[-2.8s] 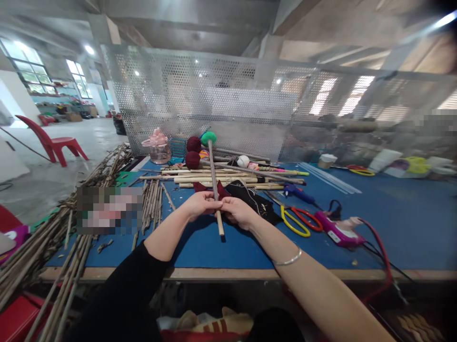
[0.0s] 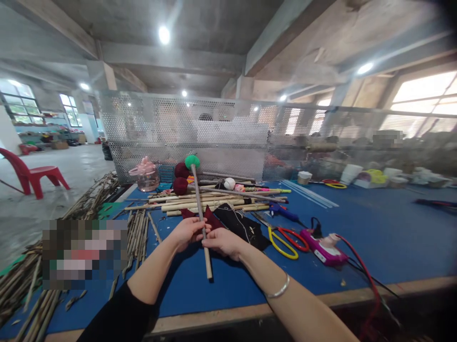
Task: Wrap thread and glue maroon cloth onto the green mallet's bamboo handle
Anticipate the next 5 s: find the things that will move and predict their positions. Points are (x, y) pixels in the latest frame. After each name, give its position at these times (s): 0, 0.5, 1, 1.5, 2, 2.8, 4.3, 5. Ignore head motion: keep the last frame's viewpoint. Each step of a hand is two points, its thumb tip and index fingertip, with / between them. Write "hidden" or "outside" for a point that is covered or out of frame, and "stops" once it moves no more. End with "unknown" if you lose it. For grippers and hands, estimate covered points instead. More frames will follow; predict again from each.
green-headed bamboo mallet: (200, 209) (200, 210) (201, 207) (200, 205) (201, 207) (198, 219) (194, 222) (198, 223)
thin pale thread: (241, 224) (241, 224) (242, 223) (240, 223) (241, 224) (241, 225) (235, 256) (221, 275)
left hand: (210, 222)/(208, 224) (205, 222)/(206, 219) (211, 224)/(206, 229) (211, 225)/(208, 226) (207, 229)/(201, 223) (202, 250)/(203, 250) (201, 262)/(202, 252) (209, 260)/(205, 254)
right hand: (201, 243)/(212, 245) (202, 241)/(212, 244) (202, 235)/(206, 243) (202, 237)/(207, 243) (204, 238)/(210, 243) (209, 252)/(207, 244) (284, 256)/(282, 233) (219, 260)/(210, 257)

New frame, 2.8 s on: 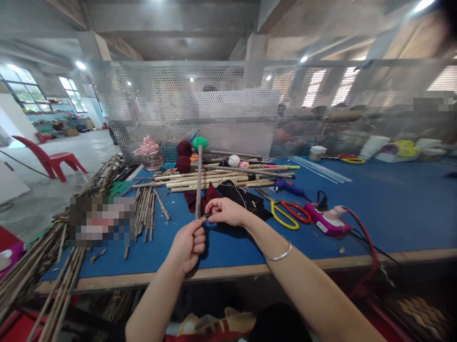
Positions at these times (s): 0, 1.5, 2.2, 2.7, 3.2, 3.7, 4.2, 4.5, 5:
yellow-and-red-handled scissors: (283, 209) (283, 209) (283, 209) (283, 209) (283, 209) (283, 209) (278, 222) (299, 239) (247, 256)
thin pale thread: (241, 198) (233, 225) (219, 240) (214, 244) (211, 242) (212, 242) (231, 227) (231, 225) (231, 219)
left hand: (203, 219)/(204, 220) (201, 230)/(203, 222) (208, 228)/(206, 223) (207, 226)/(204, 227) (207, 222)/(203, 230) stops
right hand: (209, 221)/(208, 215) (284, 226)/(284, 206) (217, 227)/(209, 225) (209, 227)/(205, 228) (210, 224)/(208, 228) (207, 225)/(206, 226) (276, 226)/(277, 217) (305, 243)/(298, 219) (230, 262)/(235, 244)

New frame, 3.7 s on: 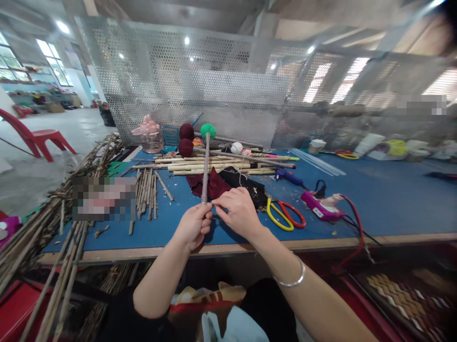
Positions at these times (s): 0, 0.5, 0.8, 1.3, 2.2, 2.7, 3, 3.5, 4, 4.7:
yellow-and-red-handled scissors: (279, 209) (278, 207) (296, 223) (251, 235) (236, 232) (236, 231) (237, 232) (238, 233) (246, 229) (278, 218)
thin pale thread: (218, 221) (238, 208) (238, 205) (239, 201) (239, 200) (240, 200) (240, 201) (240, 200) (241, 200) (238, 206)
right hand: (214, 205)/(212, 207) (277, 211)/(278, 203) (303, 226)/(298, 204) (236, 240)/(239, 224) (221, 238)/(228, 222) (220, 238)/(227, 220) (221, 237)/(227, 223) (224, 233)/(230, 231) (233, 226)/(236, 224) (265, 197)/(264, 195)

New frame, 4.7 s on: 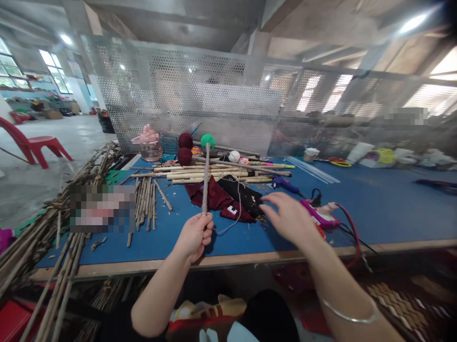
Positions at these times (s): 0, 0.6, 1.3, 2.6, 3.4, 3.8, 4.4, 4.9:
green-headed bamboo mallet: (206, 189) (206, 189) (204, 189) (206, 185) (206, 182) (208, 183) (225, 175) (220, 174)
yellow-and-red-handled scissors: (277, 227) (296, 220) stops
thin pale thread: (238, 217) (240, 203) (228, 230) (222, 202) (241, 187) (241, 187) (244, 179) (241, 177)
left hand: (215, 214)/(209, 219) (216, 214)/(212, 219) (211, 212)/(208, 217) (209, 206)/(210, 213) (202, 204)/(207, 214) (203, 204)/(207, 211) (231, 207)/(234, 190) (225, 201)/(235, 191)
right hand: (263, 207)/(262, 204) (216, 215)/(211, 216) (231, 206)/(227, 208) (213, 195)/(218, 197) (201, 190)/(206, 196) (205, 207)/(206, 208) (227, 198)/(231, 201) (227, 198)/(220, 200)

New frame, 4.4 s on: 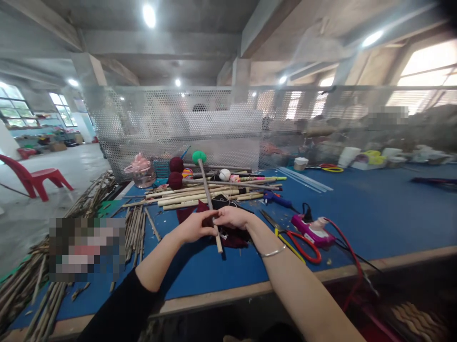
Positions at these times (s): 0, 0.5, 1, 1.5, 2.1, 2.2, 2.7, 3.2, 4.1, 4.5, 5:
green-headed bamboo mallet: (209, 199) (205, 199) (202, 198) (198, 199) (197, 203) (196, 203) stops
thin pale thread: (228, 201) (225, 200) (225, 201) (227, 205) (227, 207) (227, 207) (225, 208) stops
left hand: (217, 234)/(220, 214) (210, 227)/(220, 215) (211, 229)/(207, 231) (212, 235)/(210, 237) (212, 239)/(208, 241) (213, 241)/(207, 241) (205, 243)/(200, 243) (206, 242)/(202, 243) (204, 241)/(204, 241) (203, 240)/(205, 243) (205, 244)/(205, 245)
right hand: (212, 224)/(218, 225) (212, 224)/(207, 226) (204, 221)/(211, 223) (199, 222)/(206, 224) (196, 228)/(203, 229) (196, 228)/(202, 229) (193, 228)/(199, 230) (194, 230)/(196, 230) (195, 228)/(199, 230) (193, 229)/(197, 231) (193, 232)/(196, 231)

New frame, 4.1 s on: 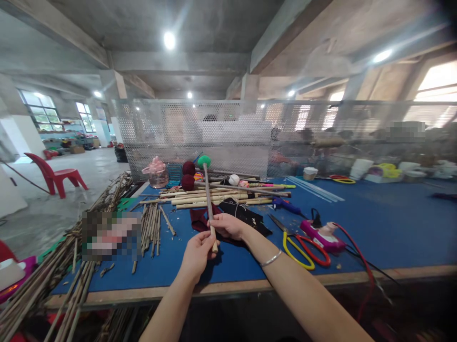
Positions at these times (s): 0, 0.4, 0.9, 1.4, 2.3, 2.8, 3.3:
left hand: (219, 234)/(217, 236) (218, 233)/(218, 238) (219, 237)/(218, 240) (219, 237)/(217, 240) (218, 238)/(219, 246) (214, 239)/(213, 243) (214, 239)/(213, 246)

